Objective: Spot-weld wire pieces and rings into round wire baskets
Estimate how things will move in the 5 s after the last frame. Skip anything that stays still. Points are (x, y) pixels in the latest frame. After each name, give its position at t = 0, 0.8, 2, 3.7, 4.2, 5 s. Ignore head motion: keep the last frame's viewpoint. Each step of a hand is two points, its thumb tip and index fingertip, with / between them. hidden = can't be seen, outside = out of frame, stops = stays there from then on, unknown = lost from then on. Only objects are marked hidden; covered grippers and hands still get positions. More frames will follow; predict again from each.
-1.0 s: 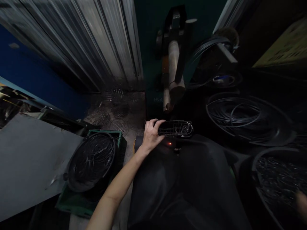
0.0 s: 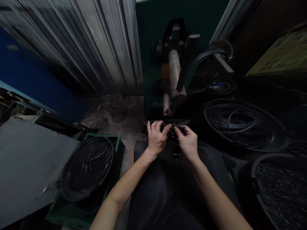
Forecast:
round wire basket: (168, 127) (168, 120) (169, 122) (168, 122) (168, 118) (174, 140)
small bent wire piece: (176, 128) (171, 121) (172, 123) hidden hidden hidden
left hand: (166, 132)/(170, 124) (162, 127)/(167, 118) (166, 126)/(165, 116) (156, 128)/(153, 118) (154, 125)/(153, 116) (162, 149)/(157, 136)
right hand: (174, 127)/(175, 128) (171, 122)/(172, 123) (172, 125)/(172, 124) (256, 191)/(265, 192) (258, 191)/(265, 193) (265, 179)/(265, 180)

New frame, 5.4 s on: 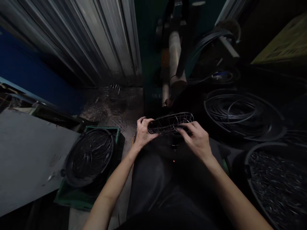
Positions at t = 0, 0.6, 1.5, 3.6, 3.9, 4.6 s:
round wire basket: (170, 123) (166, 114) (165, 114) (174, 143) (176, 139) (169, 127)
small bent wire piece: (177, 128) (171, 118) (170, 117) hidden hidden hidden
small bent wire piece: hidden hidden hidden hidden (246, 157) (173, 127)
left hand: (158, 133)/(153, 122) (155, 123)/(151, 113) (153, 122)/(151, 111) (167, 146)/(167, 132) (167, 143)/(167, 130) (165, 133)/(168, 121)
right hand: (178, 128)/(178, 127) (172, 118)/(172, 119) (169, 116)/(171, 119) unknown

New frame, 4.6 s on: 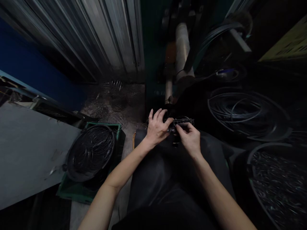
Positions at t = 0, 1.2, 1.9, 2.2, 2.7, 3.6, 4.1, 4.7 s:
round wire basket: (172, 125) (173, 109) (173, 110) (173, 110) (171, 108) (176, 128) (156, 153) (163, 147)
small bent wire piece: (176, 125) (173, 110) (176, 109) (174, 111) (174, 109) hidden hidden hidden
left hand: (168, 130)/(171, 119) (167, 115)/(168, 104) (168, 114)/(168, 103) (168, 114)/(168, 103) (168, 112)/(168, 103) (164, 132)/(166, 124) (139, 169)/(144, 174) (126, 147)/(121, 137)
right hand: (175, 125)/(177, 126) (174, 111)/(175, 112) (178, 110)/(177, 109) (176, 111)/(175, 111) (174, 111)/(174, 112) (233, 143)/(234, 142) (178, 138)/(177, 138) (184, 142)/(185, 141)

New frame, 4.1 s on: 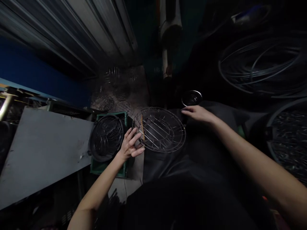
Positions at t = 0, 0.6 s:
round wire basket: (159, 130) (166, 124)
left hand: (143, 145)/(146, 147) (130, 128)/(125, 121)
right hand: (182, 112)/(181, 113) (188, 115)/(189, 114)

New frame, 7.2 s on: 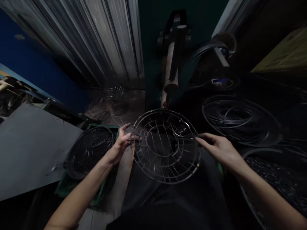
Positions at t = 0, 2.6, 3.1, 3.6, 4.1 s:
round wire basket: (166, 145) (150, 99) (148, 104) (147, 105) (150, 107)
right hand: (196, 138)/(195, 139) (175, 96)/(174, 97) (178, 98)/(177, 99) (179, 98)/(177, 102) (173, 108)/(174, 107)

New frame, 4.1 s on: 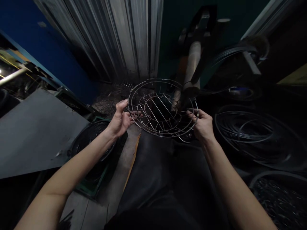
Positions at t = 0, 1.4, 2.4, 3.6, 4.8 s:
round wire basket: (162, 108) (160, 107) (160, 109) (160, 105) (132, 150)
left hand: (128, 99)/(130, 100) (124, 104)/(131, 105) (127, 105)/(123, 105) (149, 76)/(139, 72) (139, 163)/(142, 156)
right hand: (187, 112)/(188, 111) (184, 111)/(185, 112) (195, 92)/(194, 93) (181, 113)/(182, 115) (142, 160)/(142, 159)

